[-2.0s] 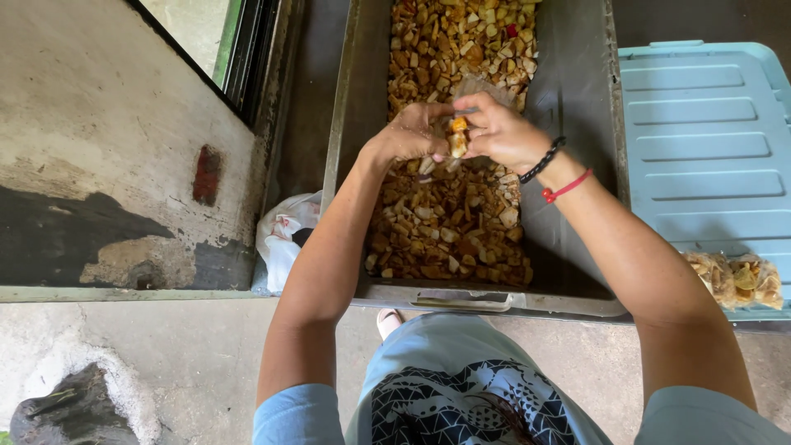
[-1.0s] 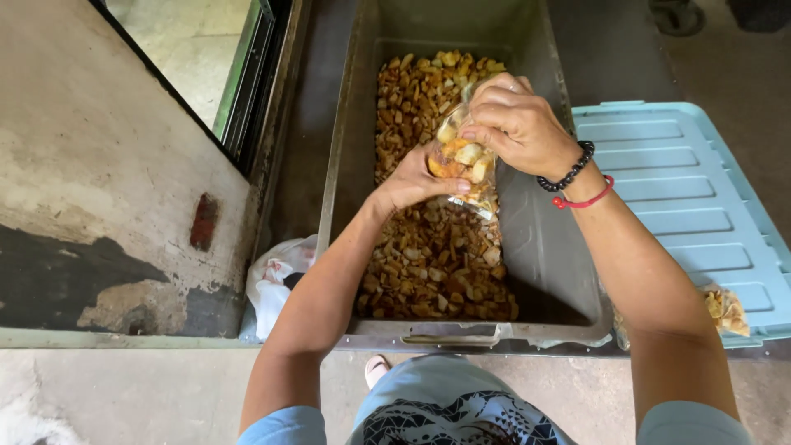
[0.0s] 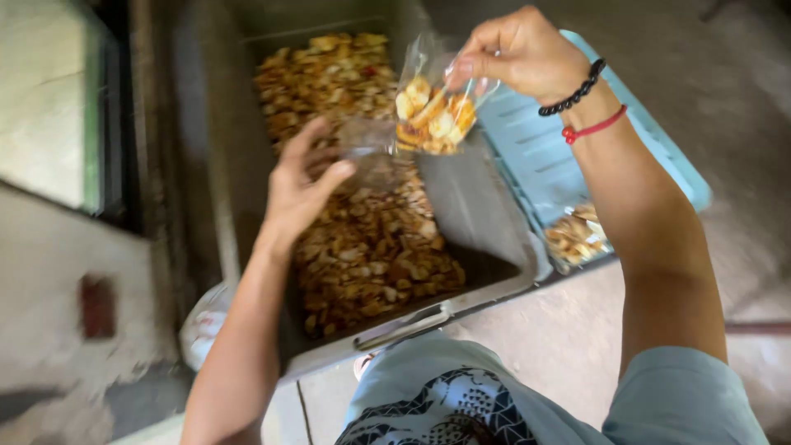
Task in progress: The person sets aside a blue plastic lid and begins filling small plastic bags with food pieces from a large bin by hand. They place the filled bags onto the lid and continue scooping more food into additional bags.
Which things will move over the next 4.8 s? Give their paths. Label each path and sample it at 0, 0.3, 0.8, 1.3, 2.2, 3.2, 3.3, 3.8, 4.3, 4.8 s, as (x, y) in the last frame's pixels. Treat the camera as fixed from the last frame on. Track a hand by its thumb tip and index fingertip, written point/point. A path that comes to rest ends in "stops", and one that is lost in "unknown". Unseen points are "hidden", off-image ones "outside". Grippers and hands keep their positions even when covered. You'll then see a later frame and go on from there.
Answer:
small clear plastic bag: (435, 111) (599, 92) (617, 180) (601, 180) hidden hidden hidden hidden hidden hidden
small clear plastic bag: (368, 151) (368, 151) (368, 151) (368, 151) (275, 93) (271, 179) (281, 177) (280, 172) (297, 162) (307, 177)
empty clear plastic bag: hidden hidden hidden hidden hidden (308, 184) (257, 222) stops
left hand: (350, 170)/(320, 121) (331, 175)/(316, 135) (321, 169)/(311, 141) (271, 140)/(250, 116) (253, 144)/(231, 123) (227, 157)/(225, 153) (227, 154)/(221, 153) (247, 138)/(254, 144) (221, 135)/(214, 128) (268, 163)/(263, 153)
right hand: (462, 66)/(459, 72) (629, 64)/(628, 69) (611, 172)/(621, 171) (369, 108)/(364, 99) (291, 69)/(293, 71) (368, 109)/(364, 110) (338, 95)/(340, 60) (259, 146)/(275, 113) (292, 116)/(303, 121) (304, 274)/(300, 268)

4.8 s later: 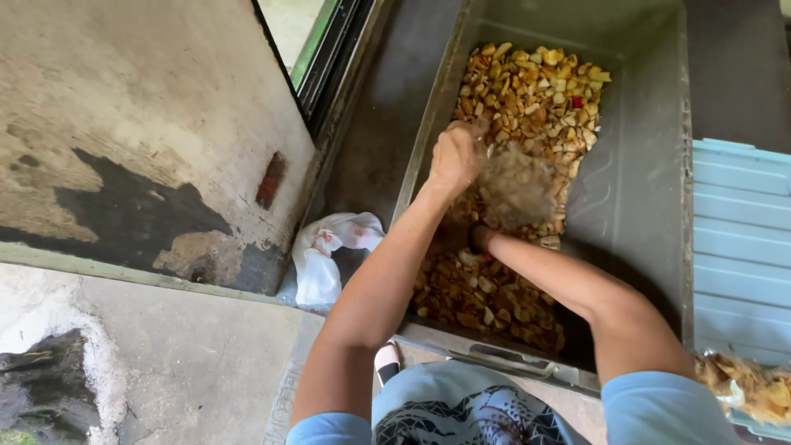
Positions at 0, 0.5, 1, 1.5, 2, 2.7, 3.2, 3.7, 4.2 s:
small clear plastic bag: (507, 176) (514, 182) (501, 182) (495, 145) (512, 182) (511, 193) (512, 193) (520, 176) (502, 186)
left hand: (480, 143)/(481, 132) (490, 157)/(493, 150) (480, 164)/(469, 159) (482, 144)/(471, 138) (506, 202)/(516, 172) (506, 217)/(525, 177) (502, 192)/(512, 167) (502, 171)/(502, 129) (499, 197)/(505, 163)
right hand: (422, 247)/(417, 239) (420, 280)/(405, 257) (434, 300)/(404, 275) (479, 278)/(467, 270) (543, 163)/(517, 163) (528, 183)/(519, 163) (534, 190)/(529, 179) (490, 298)/(490, 292) (524, 212)/(520, 196)

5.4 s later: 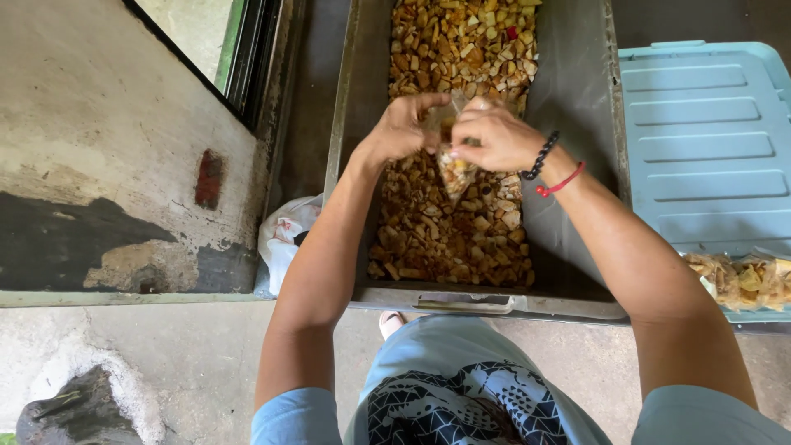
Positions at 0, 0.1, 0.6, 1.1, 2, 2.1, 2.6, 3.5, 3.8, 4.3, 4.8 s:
small clear plastic bag: (454, 155) (451, 147) (435, 128) (442, 149) (477, 112) (480, 108) (500, 115) outside outside outside hidden
small clear plastic bag: hidden hidden hidden hidden hidden hidden hidden (464, 135) (464, 135) (464, 135) (469, 97)
empty clear plastic bag: (479, 131) (479, 131) (479, 131) (479, 131) (479, 131) (479, 131) (479, 131) (479, 131) (479, 131) (479, 131) (467, 99)
left hand: (436, 144)/(449, 93) (430, 142)/(442, 92) (419, 129)/(426, 77) (437, 158)/(458, 103) (471, 151)/(466, 97) (473, 153)/(472, 94) (479, 160)/(486, 107) (460, 137)/(466, 103) (460, 136)/(465, 101) (442, 100)/(438, 58) (415, 107)/(424, 71)
right hand: (451, 155)/(459, 153) (463, 121)/(465, 120) (457, 240)/(453, 238) (456, 137)/(454, 131) (497, 87)/(497, 82) (499, 94)/(501, 84) (519, 106)/(519, 98) outside outside (613, 90)/(621, 94) (438, 142)/(445, 138)

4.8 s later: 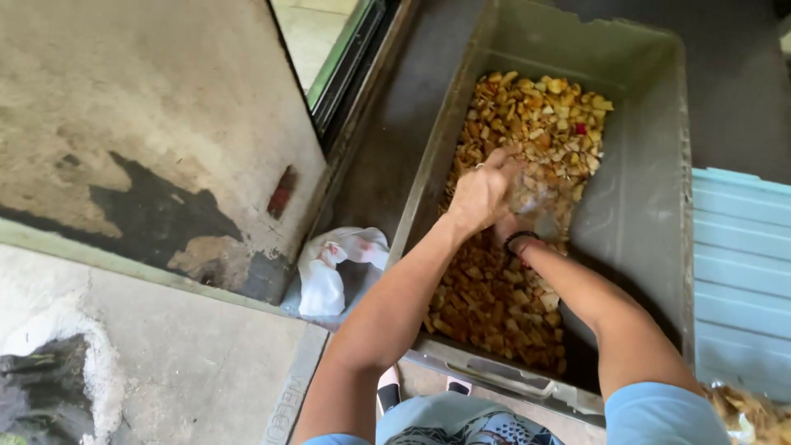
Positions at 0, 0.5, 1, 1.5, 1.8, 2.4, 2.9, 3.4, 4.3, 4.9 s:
small clear plastic bag: (531, 192) (544, 159) (545, 192) (485, 183) (513, 189) (500, 210) (520, 172) (508, 198) (512, 182) (510, 180)
empty clear plastic bag: (534, 194) (552, 168) (577, 208) (565, 199) stops
left hand: (501, 189)/(520, 164) (514, 163)/(485, 143) (526, 173)/(528, 154) (508, 168)/(500, 166) (536, 204)/(532, 200) (511, 178)/(511, 175) (518, 153)/(516, 152) (486, 178)/(489, 172) (494, 197)/(499, 181) (494, 198)/(489, 191)
right hand: (489, 220)/(496, 219) (590, 174)/(587, 170) (601, 188)/(597, 185) (596, 176)/(611, 168) (546, 188)/(537, 192) (590, 184)/(583, 187) (547, 173)/(547, 183) (476, 297)/(464, 296) (423, 332)/(414, 313) (436, 344)/(441, 336)

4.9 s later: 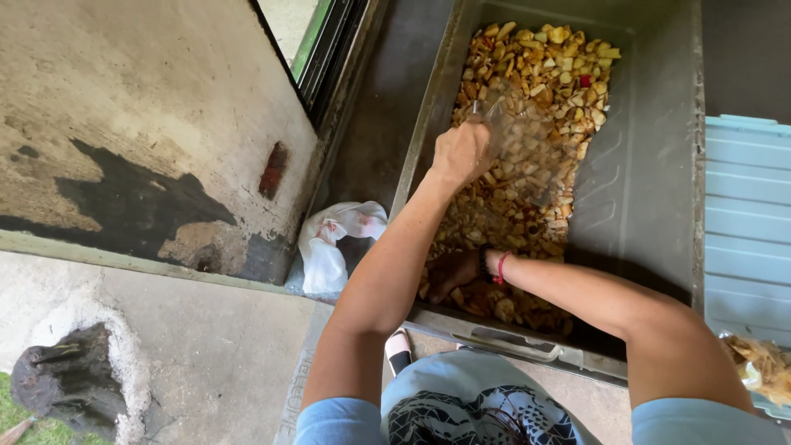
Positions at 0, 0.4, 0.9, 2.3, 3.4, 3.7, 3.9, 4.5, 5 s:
small clear plastic bag: (501, 124) (497, 147) (513, 195) (506, 165) (513, 186) (509, 182) (519, 169) (566, 147) (581, 164)
left hand: (484, 146)/(478, 139) (484, 152)/(477, 144) (504, 189)/(503, 173) (505, 173)/(506, 141) (507, 203)/(517, 183) (501, 196)/(507, 170) (506, 172)/(529, 147) (565, 183)/(557, 106) (561, 212)/(581, 154)
right hand: (437, 302)/(441, 294) (500, 258)/(479, 252) (549, 160)/(525, 154) (491, 279)/(498, 263) (525, 181)/(520, 167) (537, 171)/(530, 151) (556, 174)/(542, 153) (602, 133)/(604, 137) (614, 152)/(631, 152)

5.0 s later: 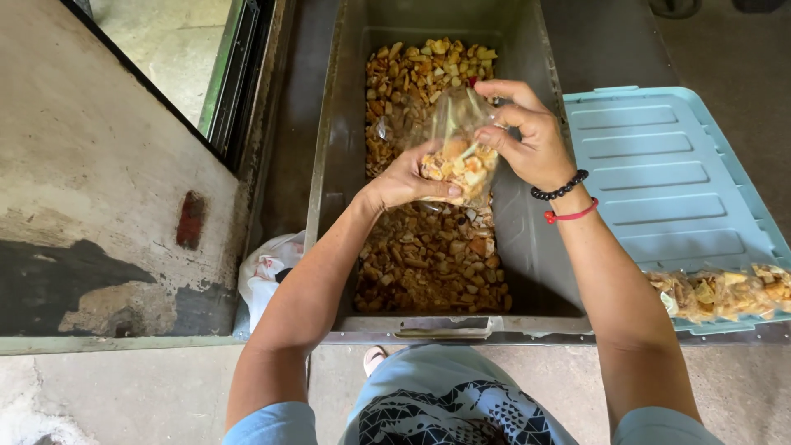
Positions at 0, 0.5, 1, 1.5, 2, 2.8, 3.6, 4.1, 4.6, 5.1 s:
small clear plastic bag: (459, 151) (386, 85) (385, 78) (392, 82) (407, 84) (437, 117) (463, 154) (430, 148) (441, 127) (444, 133)
left hand: (457, 195)/(463, 142) (414, 121)/(390, 89) (409, 121)/(379, 81) (415, 124)/(380, 84) (423, 131)/(390, 85) (450, 159)/(432, 112) (461, 175)/(457, 136) (411, 110)/(416, 103) (413, 116)/(417, 107) (421, 114)/(427, 108)
right hand: (474, 133)/(489, 131) (429, 286)/(427, 282) (439, 276)/(445, 281) (469, 270)/(464, 267) (457, 226)/(451, 230) (437, 81)/(422, 73) (468, 117)/(472, 115) (443, 133)/(450, 128) (457, 133)/(462, 134) (468, 109)/(468, 116)

